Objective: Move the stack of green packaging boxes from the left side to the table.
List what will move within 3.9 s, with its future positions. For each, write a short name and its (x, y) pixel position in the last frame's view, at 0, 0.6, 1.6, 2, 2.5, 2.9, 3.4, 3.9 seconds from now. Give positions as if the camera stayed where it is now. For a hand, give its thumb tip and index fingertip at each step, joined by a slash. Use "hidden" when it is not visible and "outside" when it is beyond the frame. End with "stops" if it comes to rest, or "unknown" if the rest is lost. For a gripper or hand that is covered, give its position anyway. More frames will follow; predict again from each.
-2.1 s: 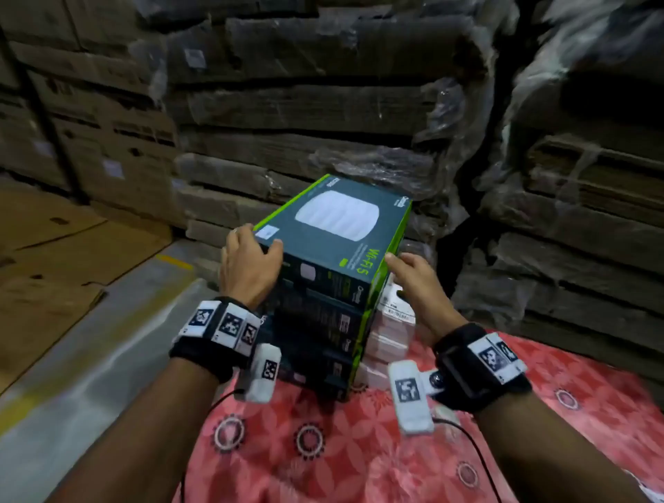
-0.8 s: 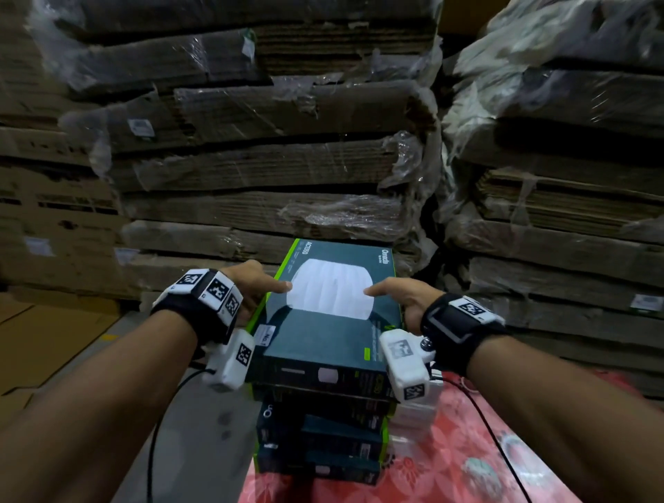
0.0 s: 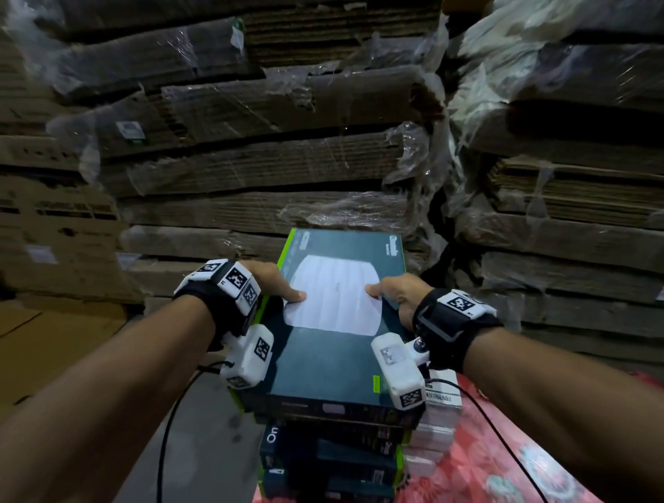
dark green Omada packaging box: (334, 322) (391, 235) outside outside (628, 449) (620, 443) (586, 460) (539, 464)
left hand: (305, 300)/(288, 299) (363, 249)/(308, 223) (623, 359)/outside (600, 432)/outside outside/(612, 398) (641, 432)/(586, 403) outside/(559, 471) outside
right hand: (362, 295)/(368, 292) (439, 240)/(471, 208) outside outside outside outside outside outside

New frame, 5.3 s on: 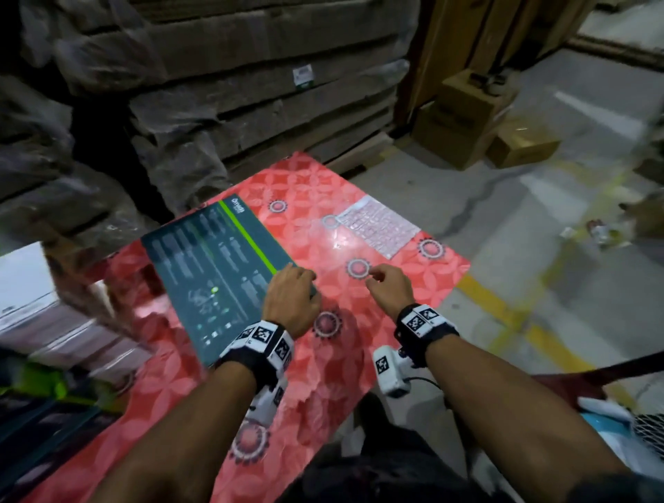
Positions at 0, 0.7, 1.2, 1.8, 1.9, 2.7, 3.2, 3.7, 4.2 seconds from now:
white sheet of red-bordered labels: (378, 225) (378, 225) (375, 224) (361, 234) (361, 234) (358, 238) (364, 235) stops
left hand: (317, 296)/(311, 285) (380, 254)/(372, 239) (382, 254)/(373, 235) (382, 262)/(377, 246) (382, 263)/(378, 248) (383, 268)/(380, 250) (372, 252)/(367, 244) (256, 303)/(239, 291) (247, 338)/(225, 307)
right hand: (368, 280)/(367, 272) (417, 226)/(417, 223) (411, 232)/(404, 228) (384, 245)/(385, 242) (385, 248)/(384, 245) (394, 238)/(392, 245) (378, 238)/(380, 238) (311, 270)/(317, 275) (290, 310)/(293, 301)

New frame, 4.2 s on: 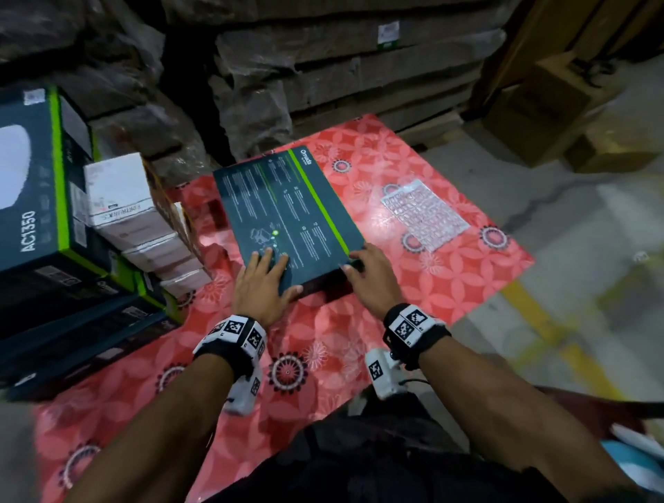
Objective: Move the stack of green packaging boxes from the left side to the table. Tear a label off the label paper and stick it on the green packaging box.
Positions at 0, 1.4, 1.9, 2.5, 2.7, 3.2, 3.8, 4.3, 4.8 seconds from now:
dark green Omada packaging box: (288, 220) (299, 204) stops
left hand: (300, 284)/(284, 251) (323, 266)/(305, 243) stops
right hand: (344, 266)/(348, 259) (345, 257)/(346, 261) (342, 259)/(344, 265) (353, 246)/(354, 261) (339, 249)/(345, 260) stops

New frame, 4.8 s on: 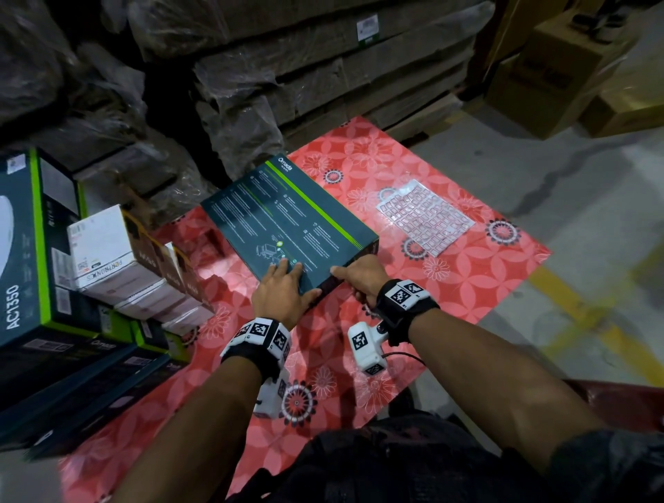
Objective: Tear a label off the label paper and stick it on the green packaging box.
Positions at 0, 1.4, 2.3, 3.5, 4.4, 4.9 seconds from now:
right hand: (333, 271)/(348, 275) (330, 271)/(347, 222) (333, 267)/(349, 228) (335, 278)/(349, 231) (329, 277)/(348, 236) (330, 275)/(349, 237)

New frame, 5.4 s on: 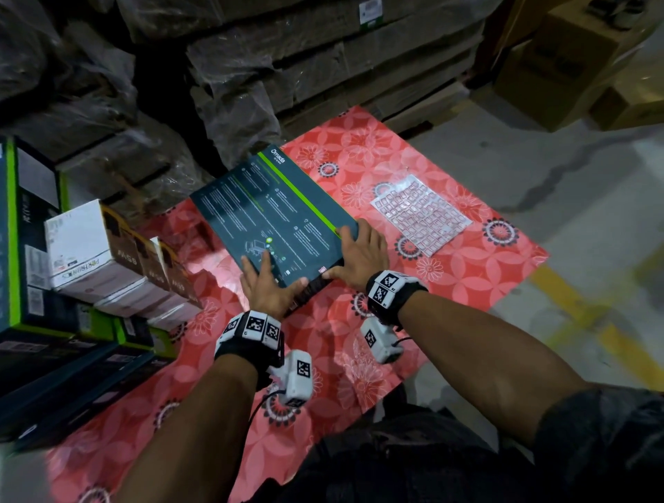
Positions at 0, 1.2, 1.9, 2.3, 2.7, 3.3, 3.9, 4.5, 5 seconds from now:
white sheet of red-bordered labels: (420, 215) (420, 215) (420, 211) (423, 235) (416, 255) (417, 256) (412, 256) (414, 258) (413, 261)
left hand: (305, 279)/(264, 250) (305, 278)/(263, 251) (315, 284)/(303, 255) (331, 279)/(329, 254) (397, 288)/(391, 274) (400, 293)/(389, 278) (392, 283)/(386, 274) (398, 298)/(389, 265) (396, 296)/(388, 268)
right hand: (320, 272)/(342, 236) (327, 272)/(340, 235) (403, 238)/(414, 218) (407, 260)/(414, 241) (428, 225)/(429, 220) (433, 221)/(432, 222) (433, 220)/(433, 226) (438, 218)/(432, 224) (432, 226)/(432, 230)

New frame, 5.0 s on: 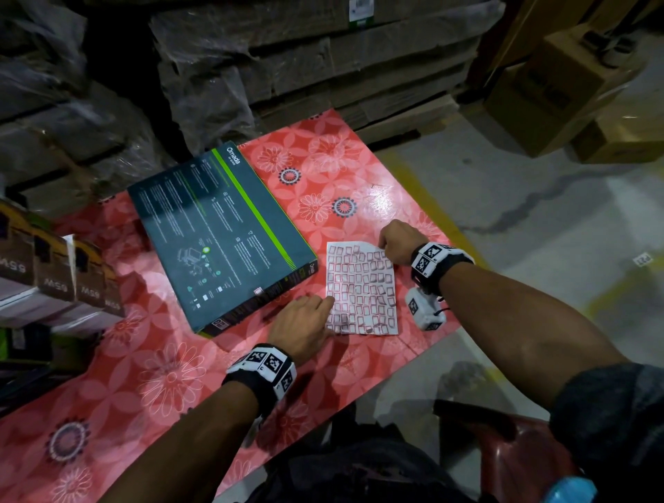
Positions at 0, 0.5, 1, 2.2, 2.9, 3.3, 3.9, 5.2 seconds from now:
dark green Omada packaging box: (220, 240) (220, 240) (220, 240) (220, 240) (220, 240) (220, 240) (222, 236) (297, 233)
white sheet of red-bordered labels: (361, 288) (358, 284) (361, 288) (258, 361) (187, 399) (193, 406) (158, 407) (158, 407)
left hand: (335, 326)/(333, 294) (338, 327)/(332, 296) (327, 328)/(327, 300) (143, 350)/(154, 349) (80, 406)/(96, 390) (130, 361)/(143, 353) (212, 291)/(199, 289) (260, 193)/(222, 178)
right hand: (387, 252)/(387, 256) (380, 237)/(380, 234) (392, 255)/(387, 254) (278, 351)/(264, 350) (150, 378)/(147, 369) (193, 328)/(176, 335) (283, 263)/(318, 248) (323, 263)/(376, 267)

